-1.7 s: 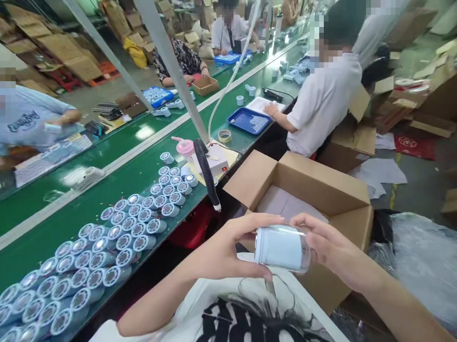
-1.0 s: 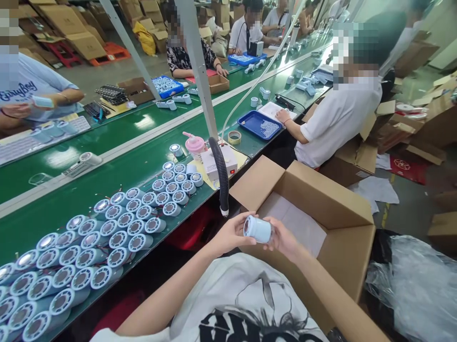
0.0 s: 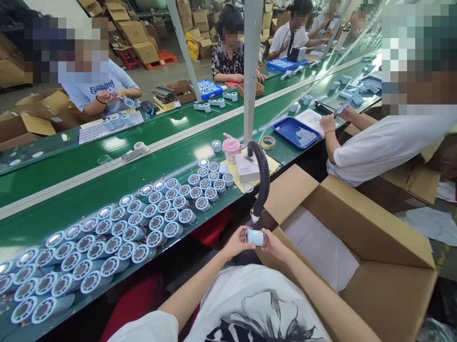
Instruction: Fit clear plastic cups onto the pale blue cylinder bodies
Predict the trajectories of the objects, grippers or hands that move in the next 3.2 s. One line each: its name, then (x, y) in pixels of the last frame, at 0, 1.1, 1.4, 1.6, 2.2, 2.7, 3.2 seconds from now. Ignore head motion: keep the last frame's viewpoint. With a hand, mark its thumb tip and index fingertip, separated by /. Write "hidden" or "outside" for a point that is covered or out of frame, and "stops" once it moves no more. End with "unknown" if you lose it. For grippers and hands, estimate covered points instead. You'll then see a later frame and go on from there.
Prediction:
pale blue cylinder with clear cup: (255, 237) (308, 305) (308, 323) (305, 331) (290, 332) (269, 300) (231, 264)
left hand: (256, 240)/(255, 229) outside/(301, 275) outside/(301, 285) outside/(295, 282) outside/(288, 299) (264, 339)/(263, 269) (222, 313)/(228, 236)
right hand: (258, 226)/(254, 232) (333, 334)/(328, 303) outside/(312, 298) outside/(310, 318) outside/(294, 312) (286, 325)/(278, 286) (246, 284)/(240, 249)

